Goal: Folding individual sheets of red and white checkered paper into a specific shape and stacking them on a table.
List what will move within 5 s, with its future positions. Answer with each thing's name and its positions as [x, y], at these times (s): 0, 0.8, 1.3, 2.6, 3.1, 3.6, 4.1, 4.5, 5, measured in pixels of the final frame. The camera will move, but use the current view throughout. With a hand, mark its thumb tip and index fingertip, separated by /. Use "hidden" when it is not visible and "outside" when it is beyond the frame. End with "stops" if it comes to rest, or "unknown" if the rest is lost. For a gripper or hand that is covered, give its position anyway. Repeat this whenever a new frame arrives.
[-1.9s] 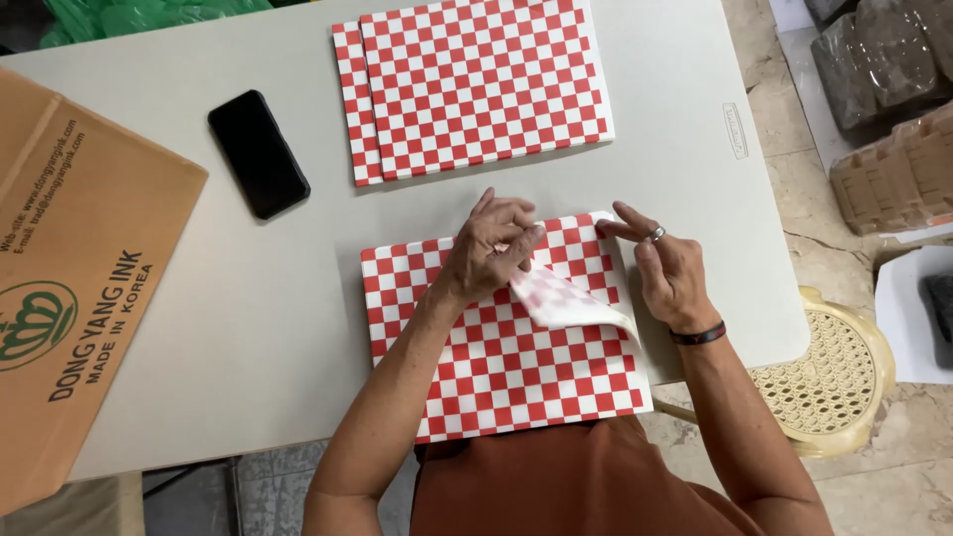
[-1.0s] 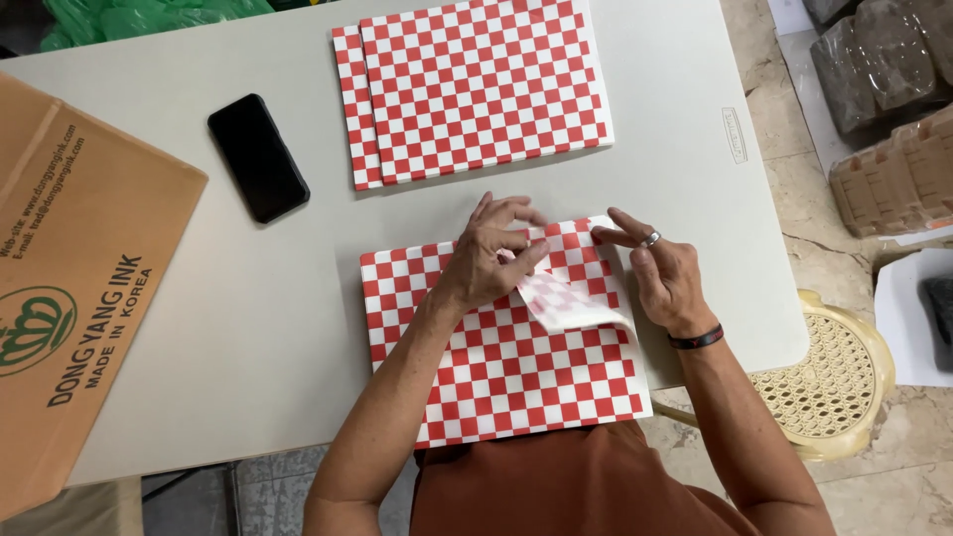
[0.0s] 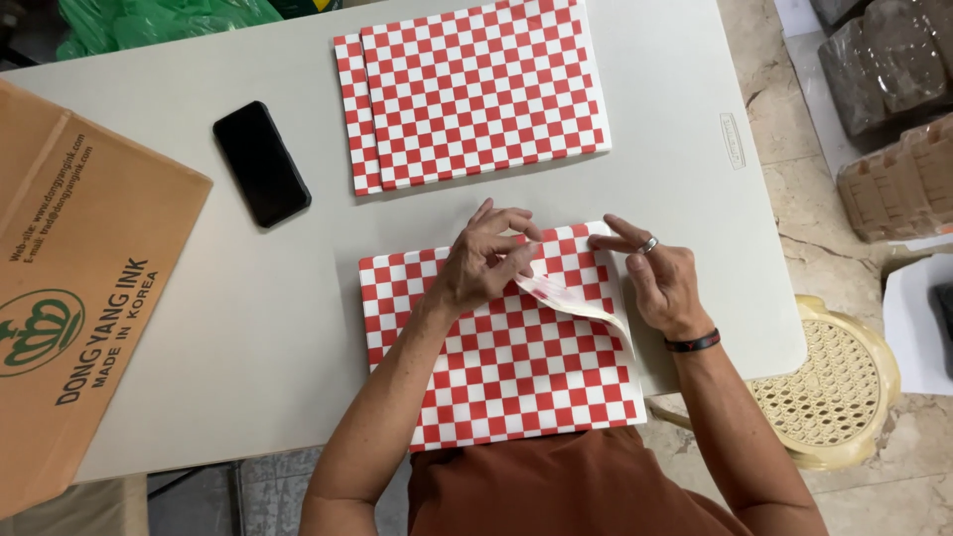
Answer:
left hand: [535, 248]/[529, 276] [537, 254]/[524, 257] [541, 255]/[526, 268] [544, 243]/[528, 273] [532, 237]/[521, 270] [546, 260]/[531, 259] [545, 247]/[529, 271] [543, 242]/[529, 253] [549, 255]/[527, 263]
right hand: [637, 257]/[609, 214] [651, 251]/[622, 208] [628, 272]/[591, 223] [633, 258]/[603, 214] [647, 254]/[613, 212] [636, 275]/[606, 220] [627, 265]/[601, 215] [647, 260]/[620, 210] [621, 278]/[591, 222]

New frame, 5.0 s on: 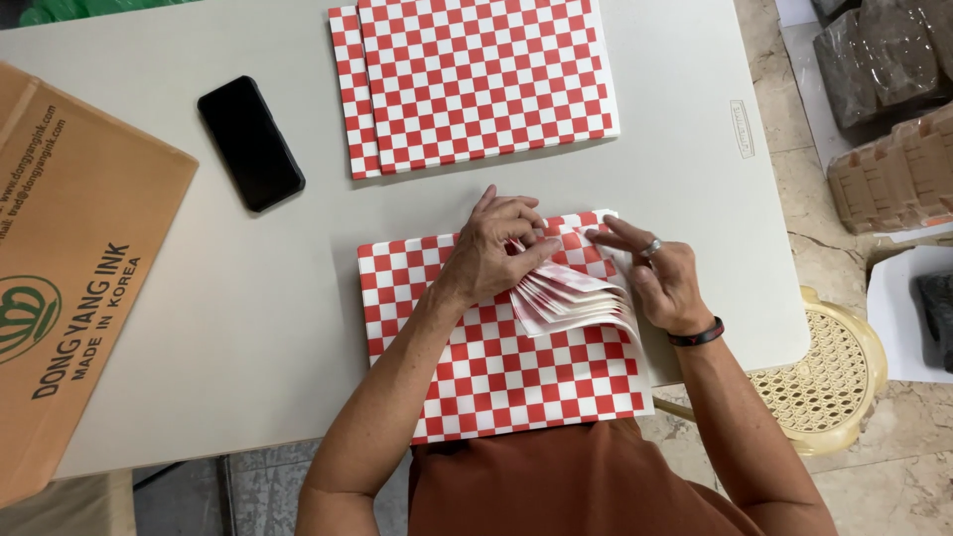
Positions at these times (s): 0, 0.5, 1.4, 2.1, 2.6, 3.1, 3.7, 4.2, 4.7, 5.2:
left hand: [557, 247]/[534, 255] [557, 243]/[533, 262] [558, 251]/[531, 260] [555, 246]/[534, 261] [553, 254]/[544, 252] [556, 239]/[537, 258] [548, 229]/[533, 268] [552, 242]/[535, 257] [553, 237]/[534, 261] [551, 238]/[541, 231]
right hand: [634, 272]/[602, 213] [645, 251]/[621, 203] [626, 265]/[596, 213] [632, 262]/[598, 214] [660, 245]/[626, 203] [641, 251]/[611, 207] [655, 246]/[626, 200] [665, 254]/[630, 205] [643, 250]/[612, 206] [667, 254]/[631, 206]

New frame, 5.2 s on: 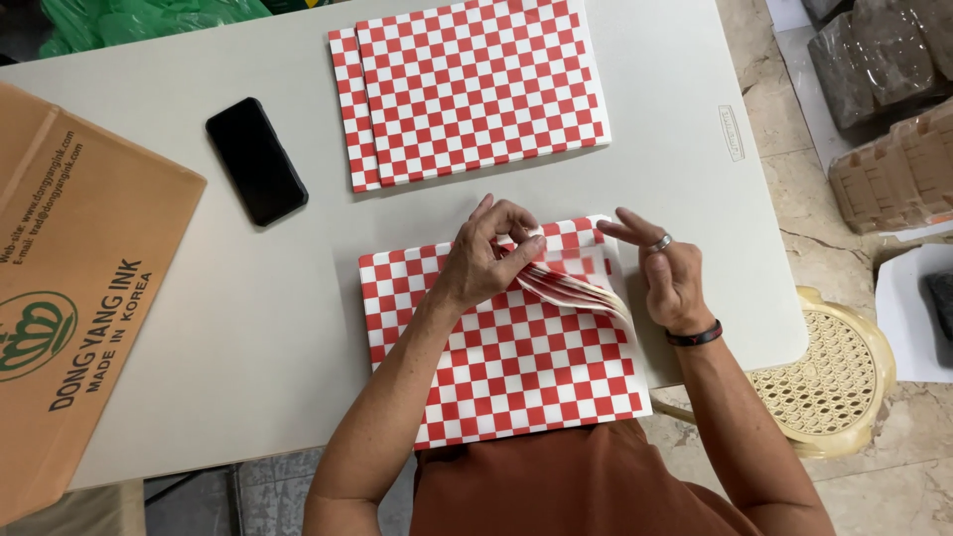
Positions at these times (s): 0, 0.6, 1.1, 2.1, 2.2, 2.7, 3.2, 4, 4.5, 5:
left hand: [544, 243]/[535, 236] [546, 242]/[528, 264] [544, 243]/[528, 266] [547, 251]/[526, 266] [547, 253]/[532, 259] [548, 242]/[528, 268] [539, 234]/[523, 269] [546, 254]/[542, 251] [555, 270]/[550, 247] [551, 279]/[550, 271]
right hand: [657, 255]/[621, 210] [626, 263]/[585, 222] [635, 253]/[606, 209] [625, 266]/[589, 221] [646, 261]/[609, 210] [631, 256]/[599, 212] [647, 247]/[618, 203] [591, 254]/[593, 256] [578, 260]/[593, 271] [609, 246]/[598, 259]

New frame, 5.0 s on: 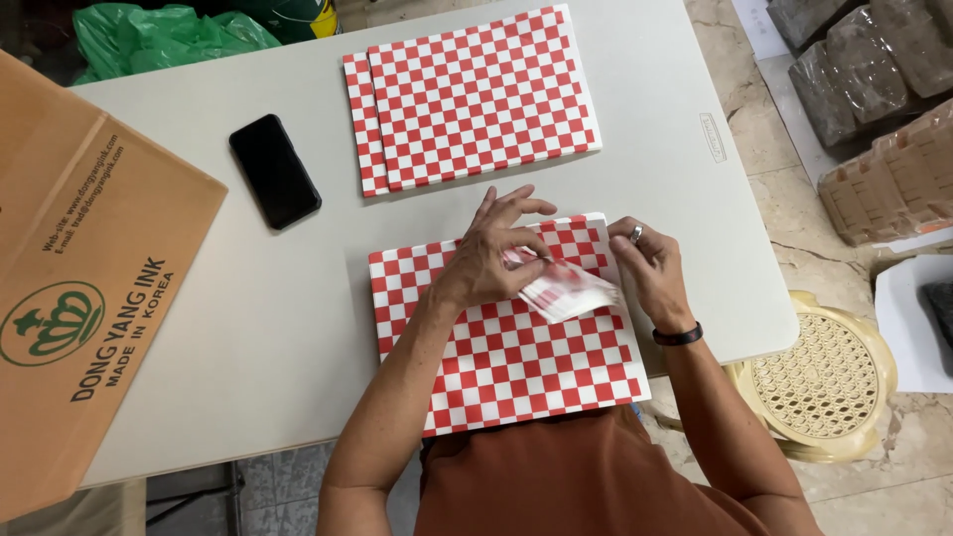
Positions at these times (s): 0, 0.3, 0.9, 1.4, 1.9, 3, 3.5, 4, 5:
left hand: [550, 266]/[549, 258] [547, 248]/[532, 271] [544, 268]/[542, 260] [530, 217]/[552, 227] [531, 221]/[525, 263] [546, 237]/[532, 257] [543, 232]/[528, 257] [550, 244]/[533, 243] [546, 231]/[527, 261]
right hand: [603, 231]/[593, 245] [592, 240]/[594, 247] [599, 241]/[596, 253] [597, 245]/[591, 254] [633, 232]/[605, 206] [618, 245]/[589, 206] [639, 235]/[611, 197] [629, 253]/[597, 205] [641, 235]/[612, 198]

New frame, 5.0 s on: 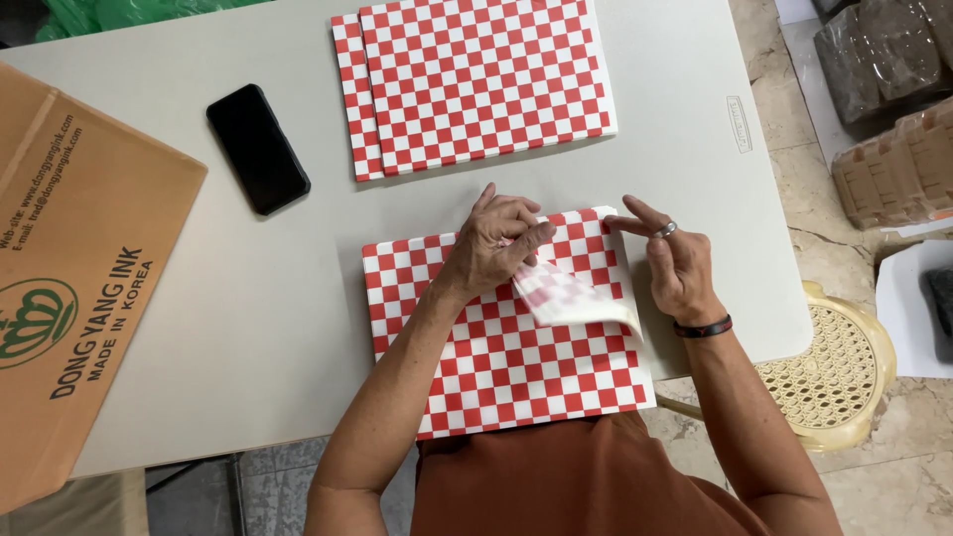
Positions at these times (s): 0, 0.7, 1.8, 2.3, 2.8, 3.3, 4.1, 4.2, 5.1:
left hand: [556, 232]/[534, 262] [559, 255]/[549, 216] [549, 256]/[548, 249] [542, 242]/[529, 258] [557, 259]/[548, 249] [551, 258]/[547, 248] [555, 252]/[547, 234] [554, 249]/[547, 210] [551, 225]/[534, 263]
right hand: [659, 241]/[629, 195] [665, 247]/[634, 196] [667, 235]/[633, 199] [665, 238]/[631, 199] [636, 257]/[600, 214] [657, 245]/[629, 195] [657, 261]/[617, 206] [668, 248]/[634, 196] [650, 244]/[622, 194]

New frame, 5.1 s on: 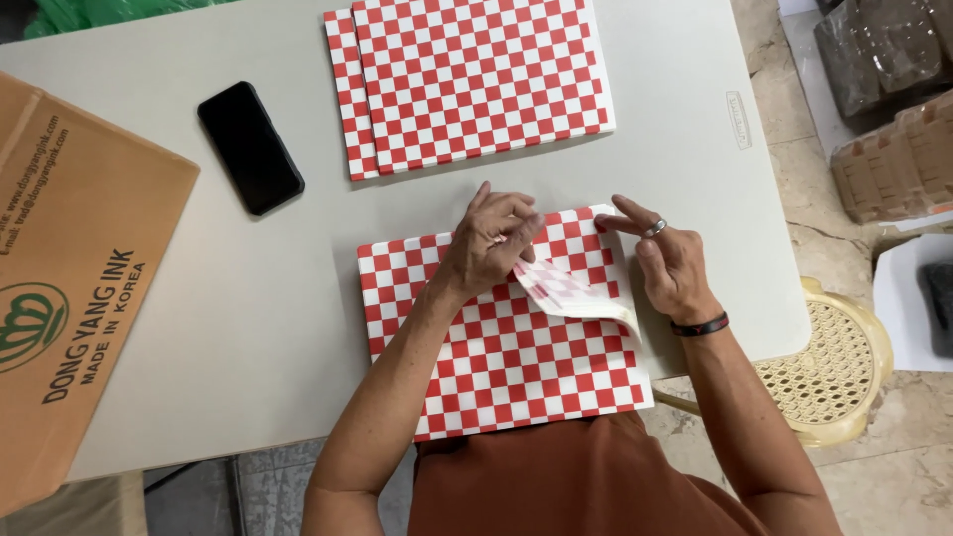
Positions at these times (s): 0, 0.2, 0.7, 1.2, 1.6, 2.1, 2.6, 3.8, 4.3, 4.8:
left hand: [547, 224]/[530, 263] [553, 237]/[533, 255] [554, 244]/[535, 250] [554, 246]/[538, 238] [553, 236]/[532, 255] [546, 227]/[530, 257] [549, 243]/[527, 253] [559, 260]/[550, 235] [562, 265]/[553, 255] [566, 265]/[551, 244]
right hand: [647, 243]/[619, 192] [629, 253]/[598, 206] [647, 239]/[619, 194] [644, 260]/[614, 204] [638, 248]/[610, 198] [654, 239]/[623, 191] [628, 254]/[597, 206] [576, 254]/[592, 264] [601, 247]/[596, 252] [591, 249]/[595, 259]

